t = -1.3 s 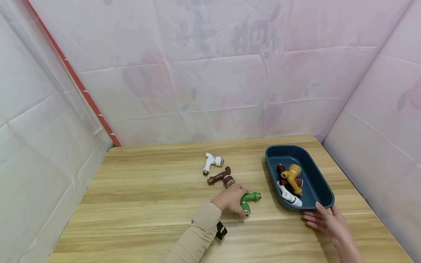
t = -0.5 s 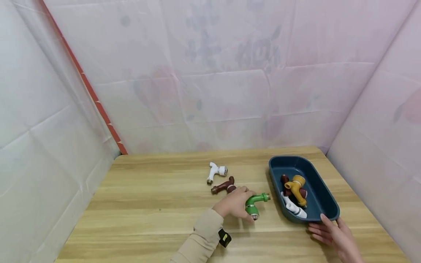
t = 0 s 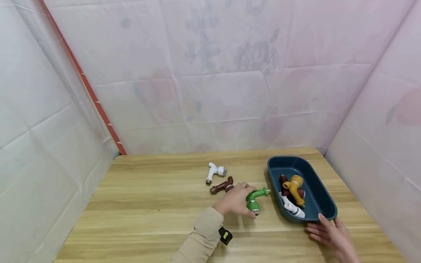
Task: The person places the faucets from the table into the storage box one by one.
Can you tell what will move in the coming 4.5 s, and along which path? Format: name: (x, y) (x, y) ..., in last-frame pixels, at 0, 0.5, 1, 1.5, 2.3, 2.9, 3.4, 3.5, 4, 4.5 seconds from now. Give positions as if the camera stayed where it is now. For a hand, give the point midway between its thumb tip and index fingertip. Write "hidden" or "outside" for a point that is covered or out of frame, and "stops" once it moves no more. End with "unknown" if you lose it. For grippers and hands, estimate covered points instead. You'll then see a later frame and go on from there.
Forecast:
green faucet: (255, 198) (262, 193) (270, 189) (277, 189) (293, 185) (303, 185) (303, 188) (305, 191) (320, 206) (320, 206)
left hand: (266, 206) (273, 200) (281, 197) (289, 196) (305, 192) (313, 191) (317, 189) (316, 188) (311, 182) (305, 184)

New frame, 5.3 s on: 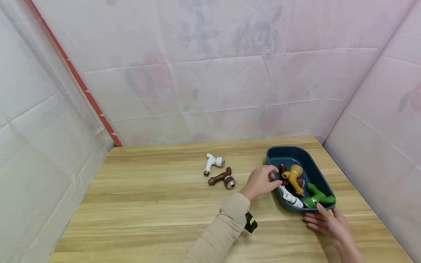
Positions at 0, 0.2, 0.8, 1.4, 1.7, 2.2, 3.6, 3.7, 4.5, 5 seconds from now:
brown faucet: (224, 177) (224, 177) (224, 177) (224, 177) (224, 177) (226, 176) (227, 176) (226, 176) (230, 166) (237, 162)
left hand: (289, 179) (285, 180) (265, 183) (244, 178) (235, 177) (230, 178) (228, 179) (228, 178) (233, 169) (241, 164)

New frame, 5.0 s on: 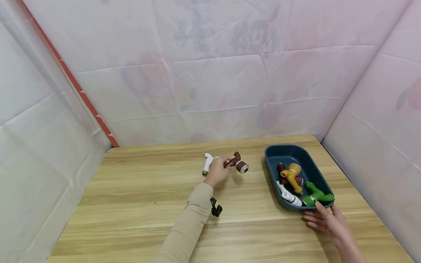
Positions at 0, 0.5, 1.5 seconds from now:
brown faucet: (236, 161) (244, 157) (259, 154)
left hand: (239, 164) (247, 160) (264, 156)

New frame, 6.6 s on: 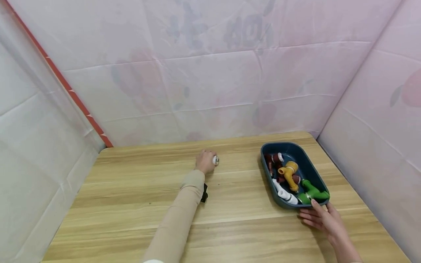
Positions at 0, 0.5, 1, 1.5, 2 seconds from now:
white faucet: (214, 160) (213, 158) (217, 155) (224, 151) (234, 149)
left hand: (222, 162) (222, 160) (228, 156) (236, 150) (245, 146)

